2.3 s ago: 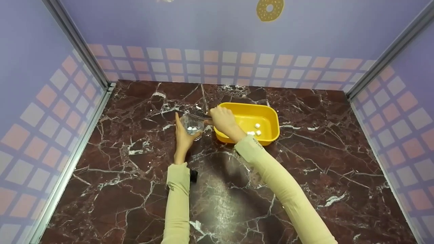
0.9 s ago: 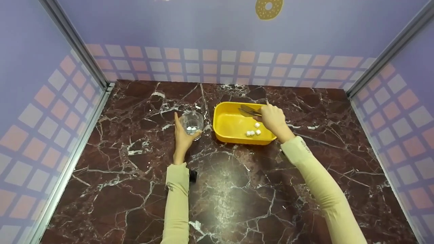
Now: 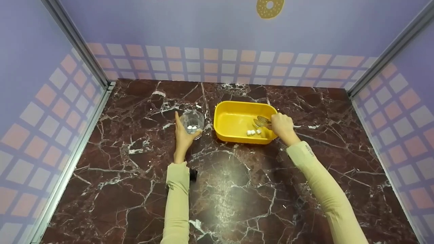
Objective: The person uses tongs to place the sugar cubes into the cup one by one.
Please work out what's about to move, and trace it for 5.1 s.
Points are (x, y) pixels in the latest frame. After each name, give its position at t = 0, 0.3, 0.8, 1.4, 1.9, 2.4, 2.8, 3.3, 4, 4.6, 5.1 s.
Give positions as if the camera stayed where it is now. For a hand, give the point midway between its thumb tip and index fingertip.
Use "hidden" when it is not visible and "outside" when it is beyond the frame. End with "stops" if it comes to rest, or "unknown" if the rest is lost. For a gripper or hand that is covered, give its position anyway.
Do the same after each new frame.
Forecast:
metal tongs: (267, 123) (266, 125) (265, 125) (264, 124) (264, 117) (252, 110) (232, 107) (208, 114) (207, 119) (218, 113) (242, 113)
white sugar cube: hidden hidden (258, 125) (257, 123) (255, 115) (241, 107) (222, 105) (198, 112) hidden hidden hidden
right hand: (268, 122) (267, 124) (266, 125) (266, 125) (267, 117) (254, 109) (233, 107) (212, 115) (213, 119) (222, 117) (243, 114)

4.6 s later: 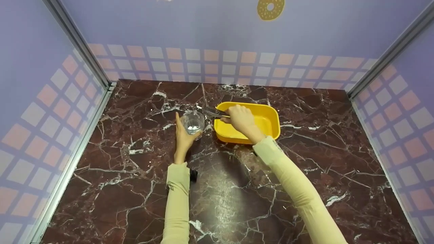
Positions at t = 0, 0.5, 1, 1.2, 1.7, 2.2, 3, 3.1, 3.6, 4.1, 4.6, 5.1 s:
metal tongs: (218, 114) (243, 114) (263, 121) (267, 125) (270, 131) (269, 132) (269, 132) (269, 131) (269, 122) (256, 109) (226, 104) (207, 115)
white sugar cube: (259, 133) (259, 133) (259, 133) (259, 133) (259, 133) (259, 133) (259, 132) (259, 131) (258, 121) (243, 107) (213, 101) (196, 111)
right hand: (223, 117) (244, 115) (265, 122) (269, 127) (273, 130) (271, 131) (272, 130) (272, 130) (271, 123) (257, 110) (229, 106) (210, 114)

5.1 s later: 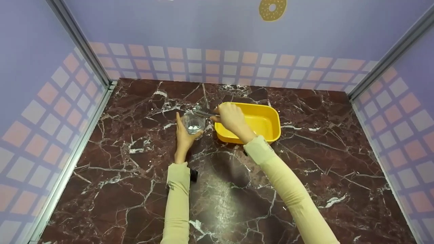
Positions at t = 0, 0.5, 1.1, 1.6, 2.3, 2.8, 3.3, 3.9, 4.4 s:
metal tongs: (208, 115) (207, 119) (210, 115) (226, 111) (256, 114) (266, 126) (265, 132) stops
white sugar cube: (197, 111) (194, 124) stops
right hand: (211, 114) (211, 120) (215, 120) (229, 114) (258, 116) (268, 127) (267, 131) stops

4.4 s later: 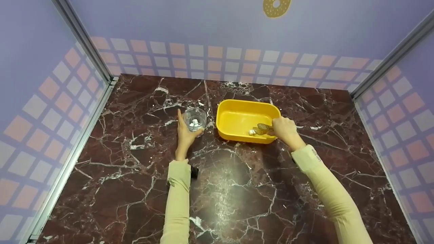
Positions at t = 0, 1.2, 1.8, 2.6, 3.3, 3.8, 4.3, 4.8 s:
metal tongs: (267, 129) (265, 132) (267, 125) (252, 109) (215, 108) (208, 114) (208, 114) (215, 111)
white sugar cube: (255, 131) (255, 130) (257, 124) (242, 107) (203, 106) (198, 112) hidden hidden
right hand: (270, 129) (268, 130) (270, 125) (256, 110) (220, 109) (213, 115) (213, 116) (221, 114)

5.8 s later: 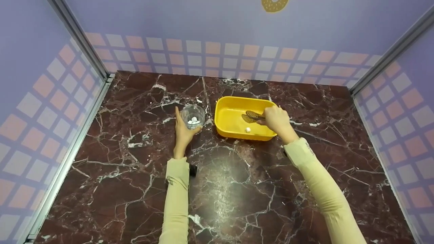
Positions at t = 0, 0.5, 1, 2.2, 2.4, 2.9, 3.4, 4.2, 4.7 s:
metal tongs: (257, 118) (259, 125) (257, 129) (256, 120) (254, 116) (237, 107) (212, 108) (206, 113) (209, 114)
white sugar cube: (248, 129) (248, 129) (248, 129) (246, 120) (244, 115) (226, 105) (200, 105) hidden hidden
right hand: (260, 119) (261, 125) (259, 127) (259, 122) (257, 118) (240, 108) (216, 110) (211, 114) (215, 116)

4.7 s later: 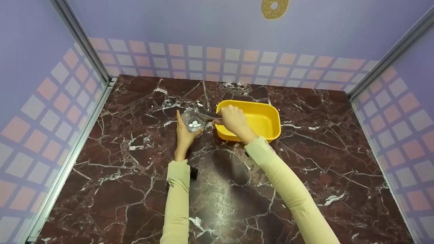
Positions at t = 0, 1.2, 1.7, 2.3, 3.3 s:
metal tongs: (210, 117) (234, 117) (230, 138) (225, 147) (219, 147)
right hand: (216, 119) (235, 119) (231, 138) (227, 146) (223, 145)

